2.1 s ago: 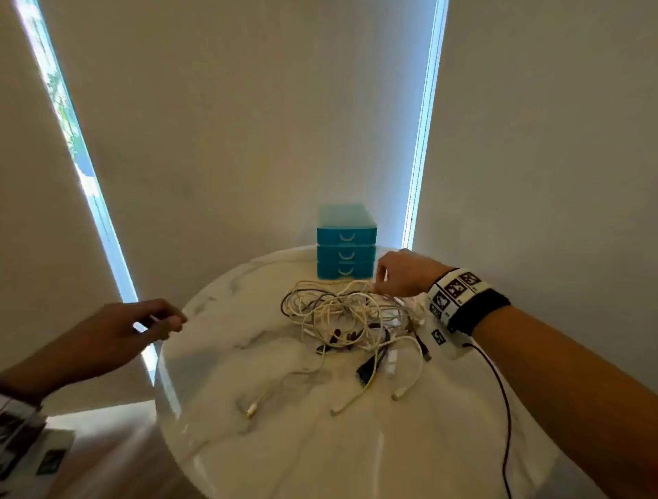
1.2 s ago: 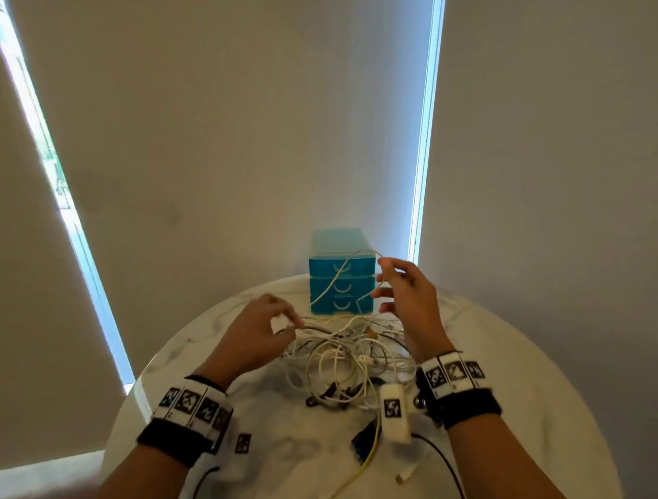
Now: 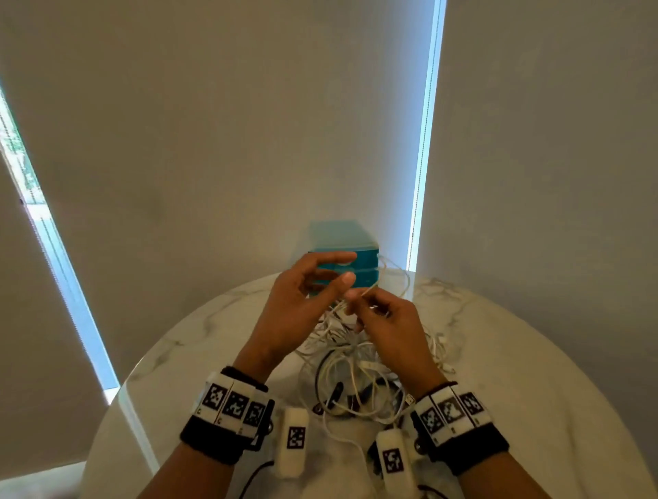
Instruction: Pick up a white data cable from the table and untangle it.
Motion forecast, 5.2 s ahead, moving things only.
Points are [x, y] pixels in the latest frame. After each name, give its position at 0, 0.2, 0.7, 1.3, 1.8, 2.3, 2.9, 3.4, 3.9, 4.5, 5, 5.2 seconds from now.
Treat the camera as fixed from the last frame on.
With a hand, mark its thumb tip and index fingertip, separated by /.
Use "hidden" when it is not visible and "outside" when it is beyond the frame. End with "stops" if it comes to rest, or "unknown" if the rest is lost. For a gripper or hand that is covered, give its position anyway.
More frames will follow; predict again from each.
white data cable: [375, 285] [353, 297] [367, 276] [344, 253] [371, 220] [389, 242] [362, 185] [340, 294] [354, 314] [292, 281] [318, 246] [333, 244]
left hand: [348, 278]/[350, 260] [333, 311]/[339, 302] [347, 315]/[351, 307] [345, 285]/[344, 268] [344, 329]/[351, 317] [333, 300]/[332, 307] [311, 280]/[316, 294] [312, 265]/[337, 278] [355, 322]/[350, 316] [256, 257]/[266, 237] [293, 255]/[305, 232] [304, 266]/[320, 255]
right hand: [356, 291]/[351, 300] [381, 278]/[365, 280] [420, 256]/[395, 252] [342, 308]/[344, 309] [371, 294]/[367, 297] [377, 292]/[373, 287] [351, 301]/[335, 315] [348, 313]/[344, 309] [381, 295]/[367, 292] [401, 271]/[399, 288] [359, 288]/[337, 297] [365, 297]/[352, 293]

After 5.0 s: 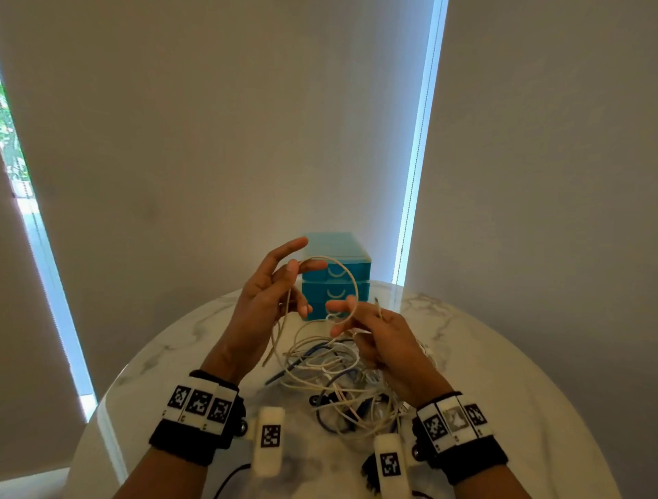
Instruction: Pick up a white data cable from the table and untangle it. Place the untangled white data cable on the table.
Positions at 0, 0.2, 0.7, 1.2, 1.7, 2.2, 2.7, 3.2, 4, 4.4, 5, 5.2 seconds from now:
white data cable: [319, 258] [331, 257] [377, 256] [292, 293] [264, 252] [289, 299] [296, 291] [265, 283] [176, 343] stops
white data cable: hidden hidden hidden hidden hidden hidden hidden hidden [333, 339] [348, 281] [321, 265] [315, 250]
left hand: [293, 265]/[306, 244] [303, 276]/[318, 267] [361, 287]/[371, 294] [282, 308]/[289, 309] [215, 245]/[233, 227] [263, 320]/[267, 300] [251, 305]/[250, 313] [158, 303]/[168, 301] [287, 256]/[295, 281] [329, 296]/[330, 323] [279, 272]/[301, 279] [265, 273]/[286, 275]
right hand: [354, 299]/[333, 308] [361, 309]/[348, 305] [407, 287]/[395, 290] [386, 255]/[369, 252] [358, 239]/[345, 241] [380, 243]/[366, 248] [411, 233]/[396, 223] [428, 233]/[429, 228] [338, 328]/[344, 321] [381, 291]/[378, 286] [355, 326]/[354, 296] [348, 281]/[348, 282]

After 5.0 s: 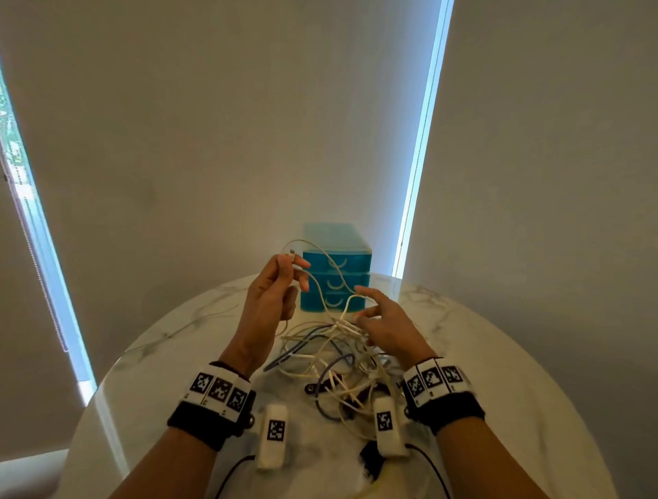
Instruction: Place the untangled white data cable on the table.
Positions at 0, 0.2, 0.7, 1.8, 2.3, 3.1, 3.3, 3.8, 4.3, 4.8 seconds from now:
white data cable: [324, 254] [318, 239] [314, 203] [371, 185] [322, 281] [326, 271] [323, 281] [297, 279] [308, 278] [310, 271]
left hand: [282, 260]/[304, 268] [268, 261]/[288, 264] [312, 284]/[312, 282] [326, 286]/[333, 274] [281, 260]/[287, 268] [287, 268]/[279, 279] [285, 267]/[286, 276] [263, 260]/[282, 274] [262, 252]/[272, 268] [299, 271]/[307, 289]
right hand: [356, 316]/[356, 287] [351, 271]/[351, 272] [334, 238]/[325, 242] [350, 194]/[355, 193] [330, 279]/[322, 286] [344, 257]/[337, 266] [341, 260]/[335, 269] [311, 271]/[309, 284] [341, 277]/[342, 268] [327, 267]/[320, 265]

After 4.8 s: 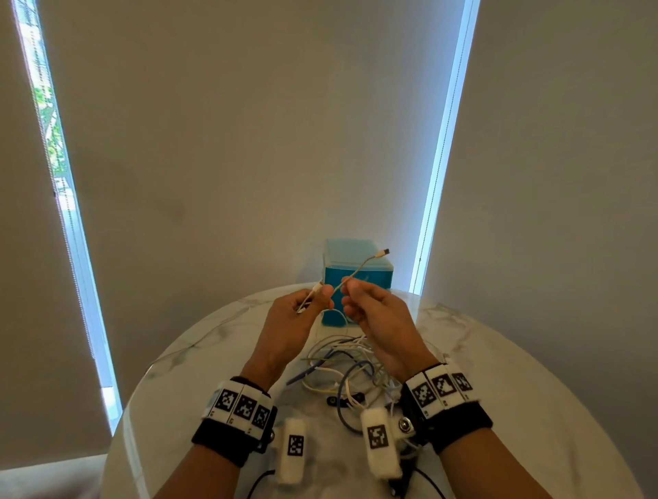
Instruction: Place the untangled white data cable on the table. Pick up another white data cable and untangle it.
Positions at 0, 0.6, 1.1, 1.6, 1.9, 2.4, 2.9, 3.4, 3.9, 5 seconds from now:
white data cable: [337, 288] [258, 260] [337, 300] [357, 319] [357, 315] [366, 293] [355, 286] [383, 275] [400, 294] [301, 275]
tangled bundle of cables: [352, 379] [352, 379] [352, 379] [352, 379] [352, 379] [352, 379] [352, 379] [373, 356] [376, 362] [365, 372]
left hand: [327, 287]/[334, 305] [199, 268]/[220, 250] [328, 292]/[341, 299] [318, 290]/[329, 296] [337, 299]/[338, 311] [356, 309]/[360, 313] [323, 280]/[327, 283] [352, 306]/[343, 297] [352, 303]/[352, 291] [329, 285]/[335, 281]
right hand: [354, 284]/[346, 282] [289, 212]/[291, 209] [350, 292]/[348, 286] [367, 306]/[370, 303] [377, 315]/[376, 319] [385, 305]/[382, 302] [376, 314]/[362, 333] [392, 245]/[387, 250] [387, 248]/[375, 250] [349, 308]/[349, 307]

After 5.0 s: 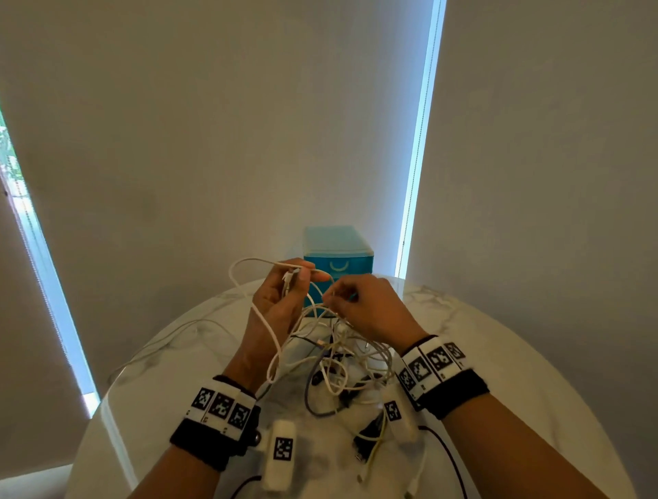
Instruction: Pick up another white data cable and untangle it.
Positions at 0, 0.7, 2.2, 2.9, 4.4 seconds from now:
white data cable: [272, 265] [341, 290] [330, 295] [325, 315] [331, 319]
tangled bundle of cables: [341, 362] [355, 355] [346, 363] [351, 357] [369, 342]
left hand: [301, 274]/[309, 270] [328, 301]/[328, 286] [303, 274]/[325, 298] [300, 280]/[322, 293] [313, 293]/[326, 271]
right hand: [325, 297]/[326, 296] [366, 280]/[360, 280] [335, 312]/[337, 303] [314, 324]/[322, 333] [331, 347]/[326, 365]

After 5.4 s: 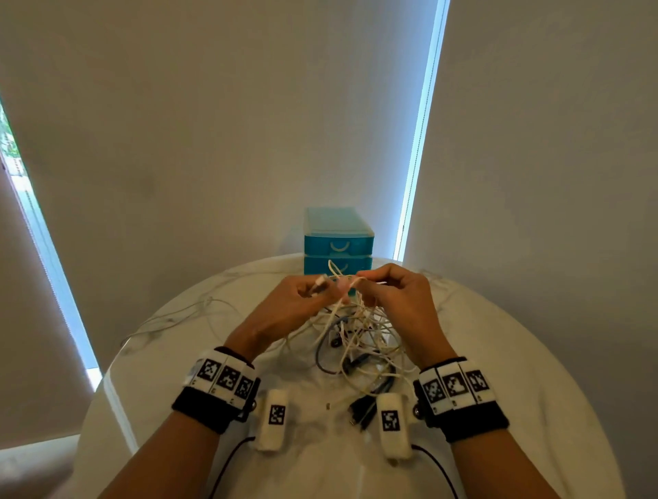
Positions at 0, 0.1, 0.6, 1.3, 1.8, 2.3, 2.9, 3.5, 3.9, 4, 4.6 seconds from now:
white data cable: [341, 298] [344, 303] [328, 253] [357, 275] [353, 270] [299, 230] [349, 195] [331, 210] [318, 234] [317, 237] [309, 214]
tangled bundle of cables: [360, 337] [359, 337] [346, 330] [359, 336] [356, 336] [343, 325] [363, 325] stops
left hand: [339, 274]/[347, 297] [348, 291]/[353, 310] [280, 235]/[298, 239] [357, 300]/[354, 285] [347, 273]/[349, 267] [297, 242]/[302, 246] [350, 250]/[350, 252] [370, 209]/[363, 223] [343, 217]/[341, 226] [344, 217]/[342, 225] [348, 210]/[346, 218]
right hand: [359, 281]/[361, 278] [360, 279]/[361, 273] [316, 318]/[321, 322] [376, 258]/[373, 257] [375, 257]/[364, 256] [356, 281]/[356, 287] [377, 194]/[385, 205] [398, 201]/[392, 218] [357, 286]/[379, 281] [353, 285]/[374, 272] [373, 241]/[384, 235]

